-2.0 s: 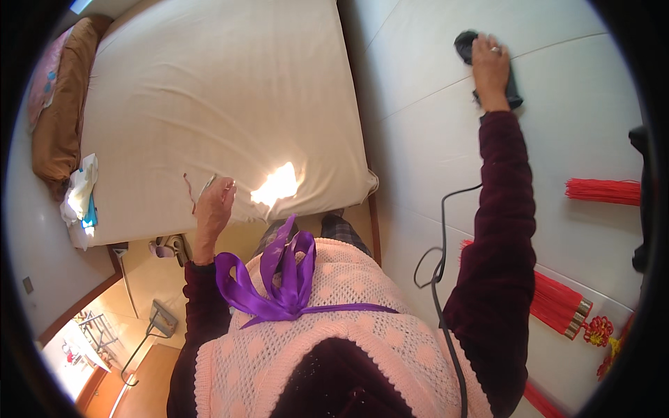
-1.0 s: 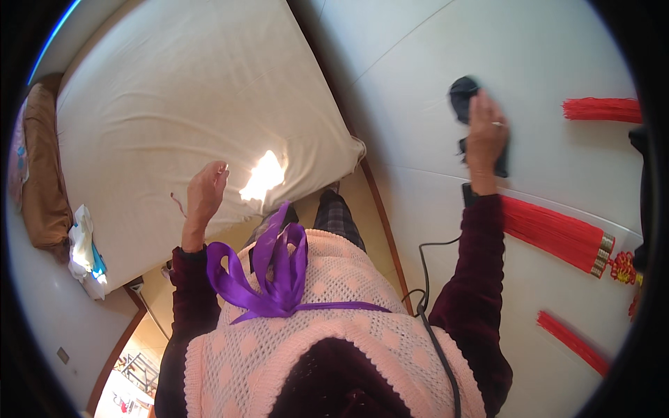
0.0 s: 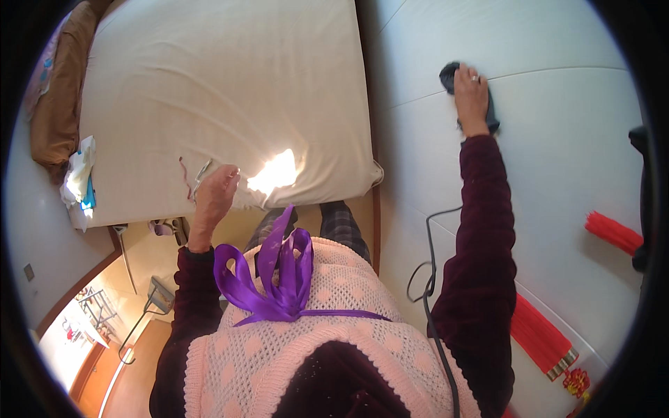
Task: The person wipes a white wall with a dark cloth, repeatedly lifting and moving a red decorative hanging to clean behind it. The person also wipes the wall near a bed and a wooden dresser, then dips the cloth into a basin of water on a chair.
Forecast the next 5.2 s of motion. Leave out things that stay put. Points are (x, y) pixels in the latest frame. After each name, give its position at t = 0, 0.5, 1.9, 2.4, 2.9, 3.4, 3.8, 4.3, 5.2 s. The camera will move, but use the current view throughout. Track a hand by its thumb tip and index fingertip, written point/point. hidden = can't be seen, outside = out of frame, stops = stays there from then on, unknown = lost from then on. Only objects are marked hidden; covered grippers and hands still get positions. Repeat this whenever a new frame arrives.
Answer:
dark cloth: (467, 94) (428, 130) (413, 185) (438, 171) (543, 183) (445, 210) (523, 232) (458, 214) (438, 238)
left hand: (236, 178)/(234, 173) (236, 194)/(234, 188) (251, 215)/(249, 210) (241, 202)/(239, 195) (235, 180)/(235, 175) (229, 178)/(229, 175) (244, 162)/(244, 158) (226, 167)/(225, 165) (239, 164)/(240, 162)
right hand: (460, 82)/(460, 74) (420, 124)/(420, 120) (401, 186)/(403, 185) (426, 167)/(426, 164) (546, 179)/(549, 158) (437, 197)/(439, 186) (526, 244)/(534, 225) (455, 209)/(460, 198) (438, 236)/(443, 224)

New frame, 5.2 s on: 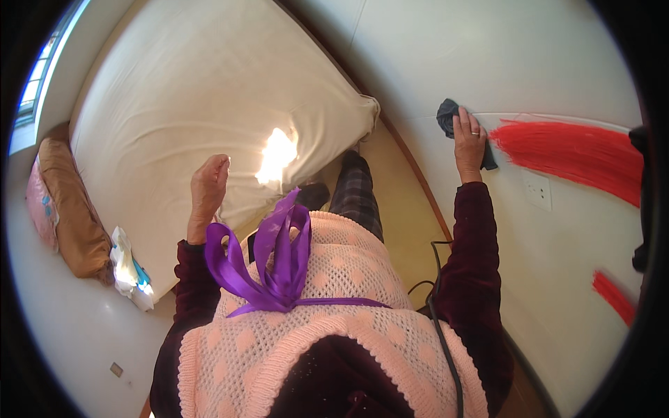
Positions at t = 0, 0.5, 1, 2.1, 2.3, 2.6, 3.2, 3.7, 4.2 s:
dark cloth: (463, 133) (440, 123) (426, 117) (411, 97) (435, 129) (382, 55) (428, 114) (380, 50) outside
left hand: (226, 161)/(226, 159) (248, 173)/(244, 167) (262, 140)/(242, 139) stops
right hand: (461, 130)/(459, 115) (432, 120)/(426, 104) (417, 118)/(414, 110) (404, 103)/(404, 99) (425, 133)/(427, 133) (374, 59)/(374, 56) (411, 126)/(411, 124) (372, 54)/(372, 52) outside

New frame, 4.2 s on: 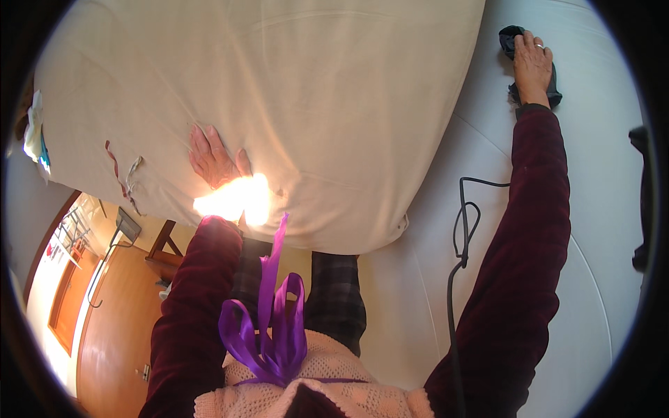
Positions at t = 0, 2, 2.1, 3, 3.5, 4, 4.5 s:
dark cloth: (529, 67) (412, 267) (417, 268) (366, 303) (373, 345) (375, 356) (379, 376)
left hand: (241, 147)/(210, 126) (245, 126)/(212, 102) (245, 126)/(213, 102) (167, 165)/(170, 165) (370, 333)/(385, 318) (451, 396)/(481, 408) (454, 401)/(461, 398)
right hand: (520, 50)/(519, 43) (405, 263)/(410, 251) (410, 263)/(417, 251) (372, 297)/(375, 290) (374, 347)/(388, 346) (374, 357)/(387, 357) (375, 377)/(389, 380)

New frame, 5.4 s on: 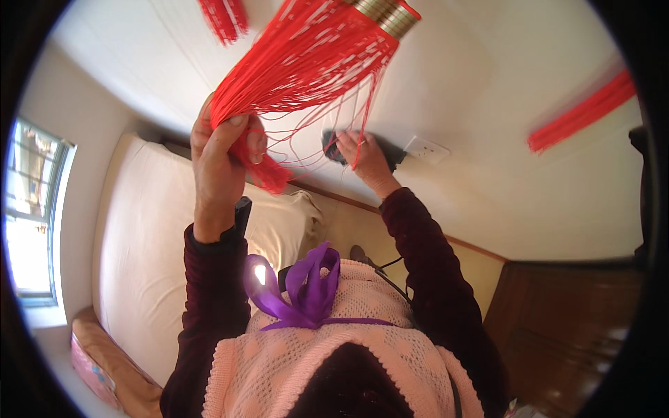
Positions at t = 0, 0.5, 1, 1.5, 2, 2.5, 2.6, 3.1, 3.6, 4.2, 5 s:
dark cloth: (361, 150) (412, 155) (482, 211) (540, 211) (492, 210) (605, 184) (611, 197) (599, 168) hidden hidden hidden
red decorative hanging with thick tassel: (298, 65) (336, 68) (334, 78) (356, 73) (399, 76) stops
left hand: (236, 113)/(250, 97) (290, 105)/(296, 102) (307, 108)/(311, 107) (321, 108)/(319, 90) (311, 99)/(295, 71) (396, 131)/(397, 98) (387, 140)/(390, 113) (395, 162)/(403, 140) (376, 160)/(383, 147) (435, 177)/(442, 171) (425, 221)/(436, 219)
right hand: (348, 146)/(344, 139) (411, 160)/(406, 140) (491, 219)/(498, 196) (541, 218)/(562, 207) (501, 206)/(517, 208) (601, 189)/(617, 188) (606, 200)/(623, 204) (599, 168)/(606, 162) unknown

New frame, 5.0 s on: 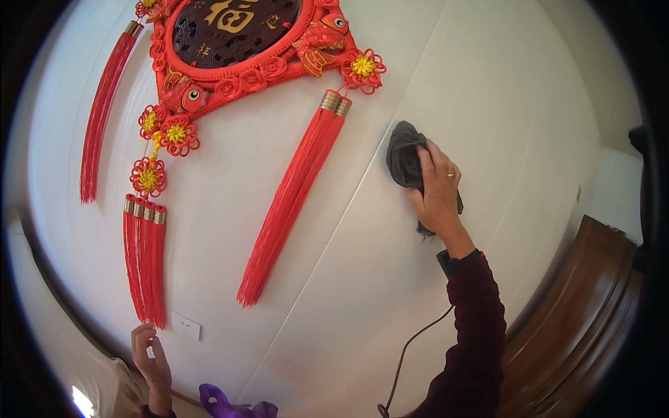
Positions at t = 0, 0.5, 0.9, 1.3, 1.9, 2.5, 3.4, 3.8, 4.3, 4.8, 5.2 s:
dark cloth: (417, 170) (448, 127) (427, 91) (440, 86) (541, 184) (467, 188) (541, 201) (544, 211) (546, 208) (537, 247) (540, 252)
left hand: (152, 339)/(154, 335) (148, 323)/(150, 320) (152, 322)/(154, 320) (160, 330)/(162, 324) (188, 358)/(187, 351) (207, 356)/(207, 349) (263, 379)/(261, 372) (294, 402)/(290, 396) (359, 381)/(363, 375) (407, 383)/(412, 377) (402, 366)/(407, 355)
right hand: (419, 186)/(419, 152) (459, 141)/(454, 119) (423, 97)/(425, 72) (444, 96)/(439, 72) (540, 177)/(546, 170) (469, 197)/(466, 185) (539, 203)/(544, 191) (543, 209)/(549, 200) (543, 211)/(548, 201) (535, 249)/(544, 237) (540, 253)/(544, 241)

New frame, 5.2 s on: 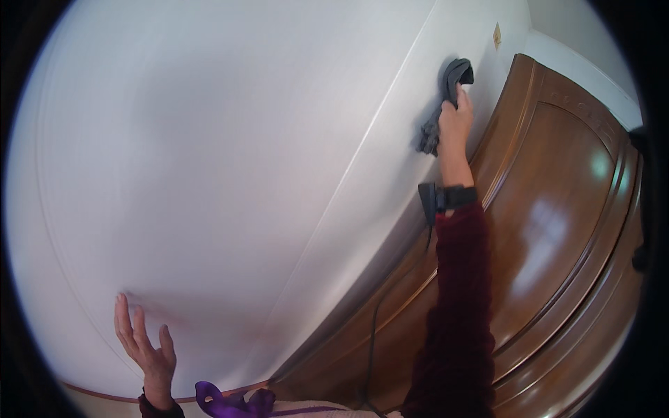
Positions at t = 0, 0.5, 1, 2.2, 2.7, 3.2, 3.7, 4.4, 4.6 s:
dark cloth: (446, 101) (462, 109) (438, 173) (273, 299) (156, 316) (115, 327) (63, 301) (58, 322) (62, 333)
left hand: (154, 328)/(137, 309) (157, 327)/(130, 312) (164, 326)/(130, 300) (125, 343)/(114, 324) (113, 372)/(100, 359) outside/(118, 414) unknown
right hand: (447, 103)/(453, 83) (458, 105)/(469, 96) (437, 163)/(447, 155) (263, 306)/(272, 292) (158, 321)/(152, 316) (115, 327)/(108, 326) (62, 305)/(53, 300) (58, 331)/(52, 326) (61, 341)/(56, 337)

